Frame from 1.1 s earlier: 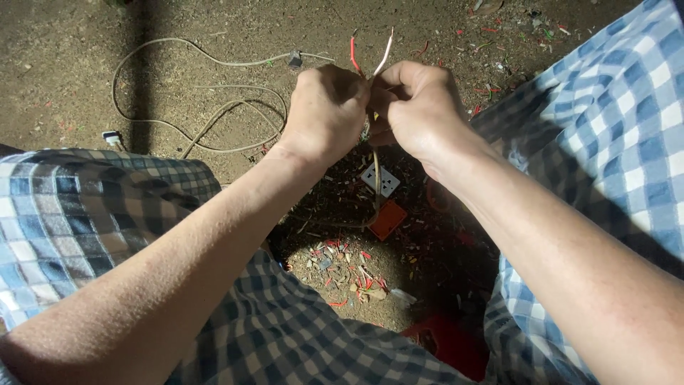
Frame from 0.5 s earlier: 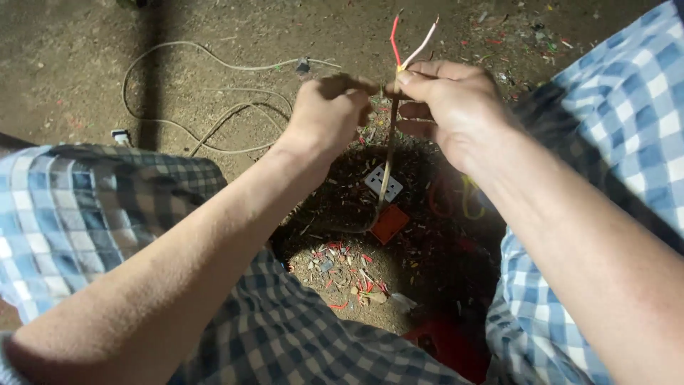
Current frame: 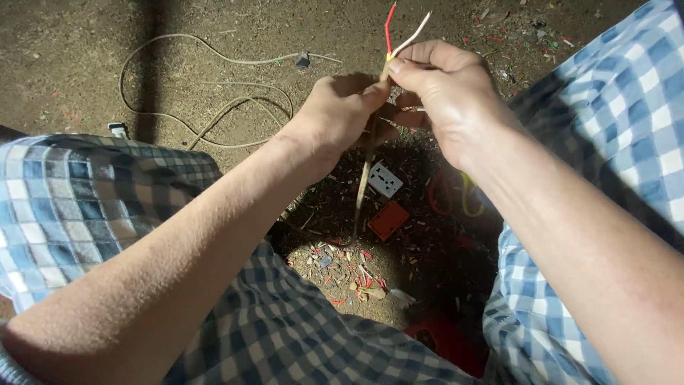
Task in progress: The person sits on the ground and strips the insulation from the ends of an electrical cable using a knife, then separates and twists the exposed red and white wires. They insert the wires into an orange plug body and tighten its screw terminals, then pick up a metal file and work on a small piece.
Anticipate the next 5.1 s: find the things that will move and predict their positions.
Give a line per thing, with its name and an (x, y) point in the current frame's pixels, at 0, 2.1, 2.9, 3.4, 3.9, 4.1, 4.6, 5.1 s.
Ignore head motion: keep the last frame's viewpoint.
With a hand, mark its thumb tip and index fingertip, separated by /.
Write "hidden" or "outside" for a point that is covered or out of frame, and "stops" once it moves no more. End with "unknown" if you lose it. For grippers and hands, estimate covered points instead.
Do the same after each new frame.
beige cable with red and white wire ends: (378, 102) (357, 157) (333, 100) (333, 112) (338, 125) stops
knife with blue handle: hidden hidden hidden (443, 135) (408, 145) (404, 140) (415, 143) (417, 145)
left hand: (385, 82)/(395, 99) (373, 130)/(387, 168) (331, 47)/(367, 53) (340, 71)/(363, 78) (354, 85)/(371, 96) (357, 86)/(378, 84) (359, 86)/(372, 97) (361, 96)/(374, 106)

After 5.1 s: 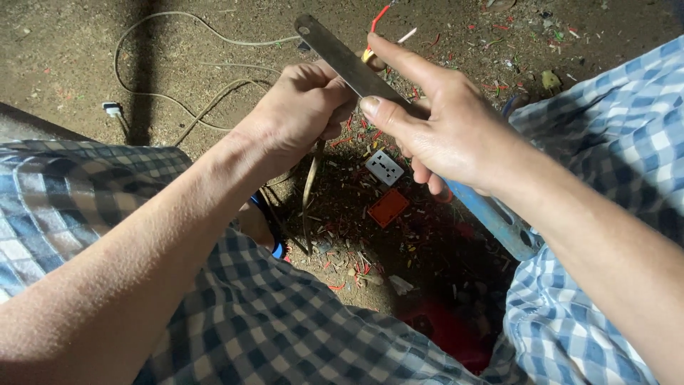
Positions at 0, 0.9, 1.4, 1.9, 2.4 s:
left hand: (359, 79)/(372, 92) (365, 69)/(369, 95) (367, 73)/(371, 106) (367, 77)/(371, 111) (368, 78)/(372, 105)
right hand: (369, 110)/(374, 33) (378, 104)/(380, 35) (380, 105)/(382, 43) (380, 106)/(380, 52) (380, 109)/(381, 46)

